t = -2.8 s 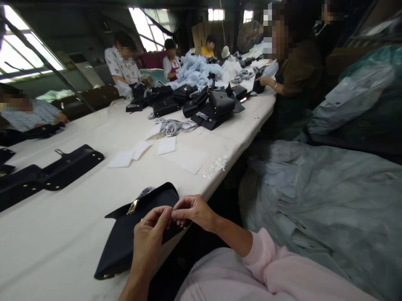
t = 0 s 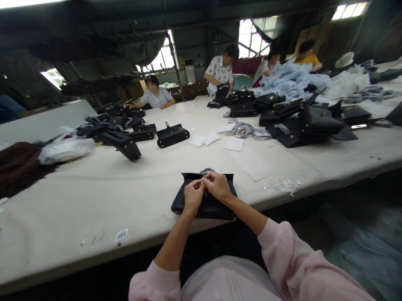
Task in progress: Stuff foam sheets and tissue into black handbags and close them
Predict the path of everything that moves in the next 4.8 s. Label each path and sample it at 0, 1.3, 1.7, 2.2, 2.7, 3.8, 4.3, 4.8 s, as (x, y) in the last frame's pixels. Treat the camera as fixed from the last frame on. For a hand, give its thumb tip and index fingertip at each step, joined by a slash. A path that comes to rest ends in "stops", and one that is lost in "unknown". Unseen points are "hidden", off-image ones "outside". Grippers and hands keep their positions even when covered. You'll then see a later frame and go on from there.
black handbag with gold clasp: (206, 199) hidden (196, 189) (192, 191) (195, 189) (189, 194) (195, 198) (202, 189)
right hand: (204, 179)/(205, 181) (285, 178)/(286, 183) (286, 182)/(288, 183) (284, 185)/(291, 193) (247, 181)/(247, 180) (207, 208)/(201, 214) (218, 175)/(214, 180) (221, 164)/(223, 166)

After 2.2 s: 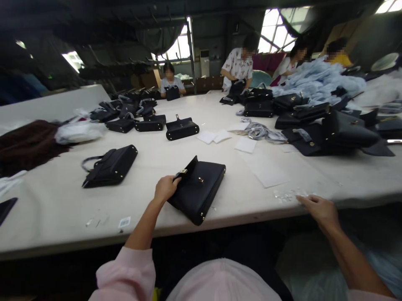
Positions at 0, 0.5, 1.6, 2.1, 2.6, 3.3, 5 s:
black handbag with gold clasp: (198, 189) (206, 191) (199, 194) (205, 198) (211, 190) (215, 178) (212, 179)
left hand: (181, 178)/(178, 185) (192, 179)/(179, 192) (206, 221)/(209, 206) (220, 221)/(216, 198) (228, 205)/(225, 194) (207, 198)/(213, 193) (212, 198)/(221, 193)
right hand: (298, 196)/(306, 206) (261, 189)/(260, 187) (214, 211)/(207, 216) (228, 177)/(224, 182) (233, 165)/(234, 168) (227, 186)/(226, 183) (216, 178)/(224, 179)

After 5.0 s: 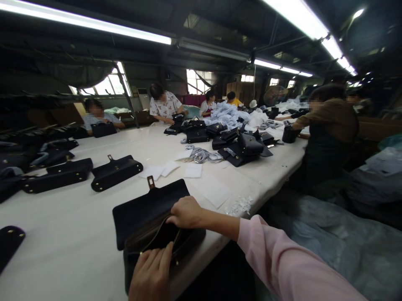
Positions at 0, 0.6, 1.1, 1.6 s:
white foam sheet: (193, 171) (192, 170) (199, 156) (150, 242)
left hand: (160, 258)/(171, 244) (150, 265)/(165, 247) (151, 260)/(166, 244) (155, 264)/(164, 250)
right hand: (164, 225)/(174, 220) (195, 174)/(202, 169) (195, 165)/(198, 164) (175, 233)/(175, 236)

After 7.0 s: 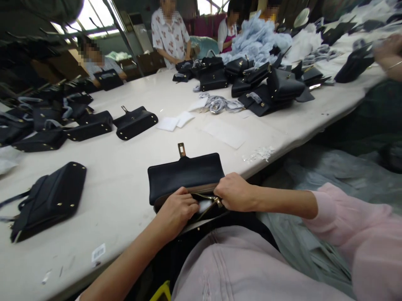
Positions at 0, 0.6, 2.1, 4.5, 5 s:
black handbag with gold clasp: (188, 191) (193, 181) (176, 186) hidden hidden
black handbag with gold clasp: (135, 122) (135, 122) (135, 122) (135, 122) (144, 119)
white foam sheet: (205, 206) (182, 175) hidden hidden hidden
left hand: (199, 205)/(198, 214) (208, 207)/(216, 189) (170, 205)/(169, 215) (125, 158)/(122, 162) (129, 130)/(132, 133)
right hand: (222, 196)/(222, 197) (213, 193)/(211, 193) (203, 201)/(201, 206) (216, 133)/(213, 128) unknown

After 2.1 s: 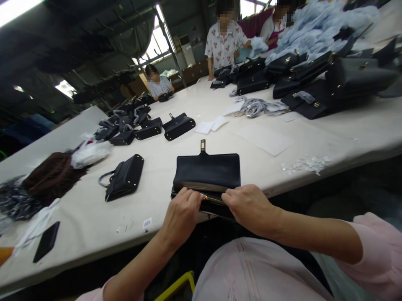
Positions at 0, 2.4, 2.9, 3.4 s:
black handbag with gold clasp: (207, 184) hidden hidden (297, 68)
left hand: (202, 197)/(200, 206) (169, 155)/(166, 158) (172, 133)/(174, 135) (173, 128)/(173, 130)
right hand: (232, 201)/(230, 205) (250, 137)/(247, 132) unknown

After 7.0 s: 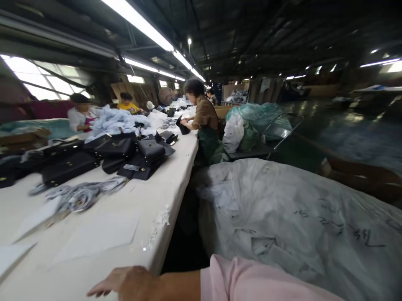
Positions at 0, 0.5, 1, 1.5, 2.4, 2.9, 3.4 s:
white foam sheet: (9, 258) (9, 258) (9, 258) (9, 258) (9, 258) (9, 258) outside

